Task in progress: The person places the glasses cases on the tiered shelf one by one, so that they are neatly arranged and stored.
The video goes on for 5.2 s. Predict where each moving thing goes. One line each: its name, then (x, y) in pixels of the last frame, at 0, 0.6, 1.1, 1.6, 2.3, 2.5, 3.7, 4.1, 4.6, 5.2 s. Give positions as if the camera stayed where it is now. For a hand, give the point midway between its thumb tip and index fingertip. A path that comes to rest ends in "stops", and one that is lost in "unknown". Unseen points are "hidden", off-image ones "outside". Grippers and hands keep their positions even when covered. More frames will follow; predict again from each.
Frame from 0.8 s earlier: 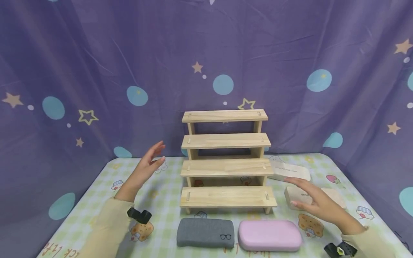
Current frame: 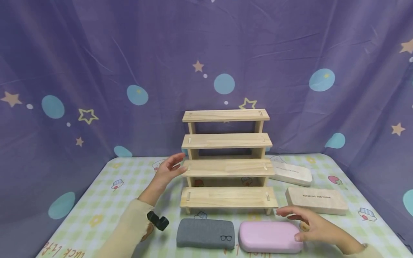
pink glasses case: (271, 237) (271, 237) (271, 236) (271, 237) (271, 237) (270, 229) (254, 148) (243, 131) (236, 114) (234, 104)
right hand: (281, 221) (282, 229) (280, 235) (279, 236) (279, 233) (279, 224) (263, 146) (251, 127) (244, 108) (241, 100)

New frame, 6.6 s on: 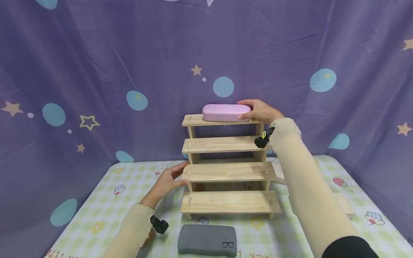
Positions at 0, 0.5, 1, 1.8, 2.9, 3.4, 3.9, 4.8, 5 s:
gray glasses case: (207, 240) (207, 240) (207, 240) (207, 240) (207, 240) (207, 240) (209, 241) (226, 217) (232, 192)
right hand: (233, 111) (235, 109) (243, 113) (238, 201) (221, 235) (218, 238) (217, 239) (236, 209) (243, 187)

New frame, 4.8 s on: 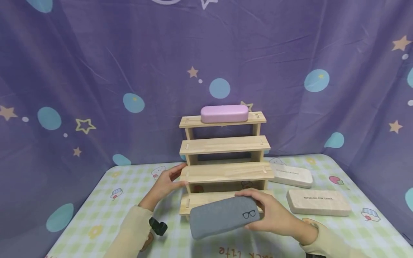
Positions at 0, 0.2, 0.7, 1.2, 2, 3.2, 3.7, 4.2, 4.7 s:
gray glasses case: (225, 217) (230, 192) (238, 157) (238, 148) (229, 139) (224, 140) stops
right hand: (235, 209) (241, 187) (249, 156) (246, 146) (236, 134) (231, 137) (239, 132) (268, 148) (298, 171)

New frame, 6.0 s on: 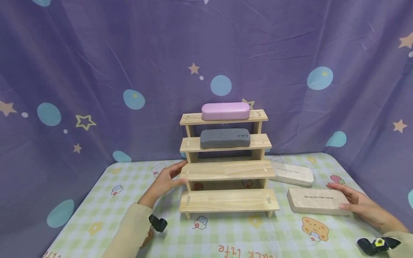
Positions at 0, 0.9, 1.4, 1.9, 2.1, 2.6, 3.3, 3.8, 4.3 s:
beige glasses case with lettering: (319, 201) (320, 201) (320, 201) (320, 194) (319, 188) (312, 184) (290, 172) (267, 165) (249, 163)
right hand: (327, 194) (325, 198) (325, 200) (325, 190) (324, 186) (319, 182) (298, 169) (274, 162) (256, 159)

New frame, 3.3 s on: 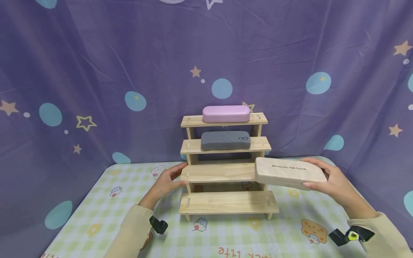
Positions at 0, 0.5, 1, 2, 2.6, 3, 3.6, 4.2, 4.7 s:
beige glasses case with lettering: (290, 173) (268, 166) (250, 164) (230, 168) stops
right hand: (297, 171) (274, 164) (256, 161) (235, 164) (232, 165) (233, 163) (233, 165) (234, 165) (249, 160)

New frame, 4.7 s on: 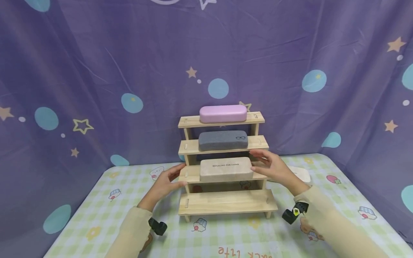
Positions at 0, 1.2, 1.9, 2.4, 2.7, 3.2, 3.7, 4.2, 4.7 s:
off-white glasses case with lettering: (294, 174) (294, 174) (294, 174) (288, 175) (288, 175) (287, 174) (288, 174) (289, 172) (293, 164)
right hand: (246, 159) (295, 169) (293, 171) (289, 171) (287, 172) (287, 173) (288, 173) (289, 170) (297, 163)

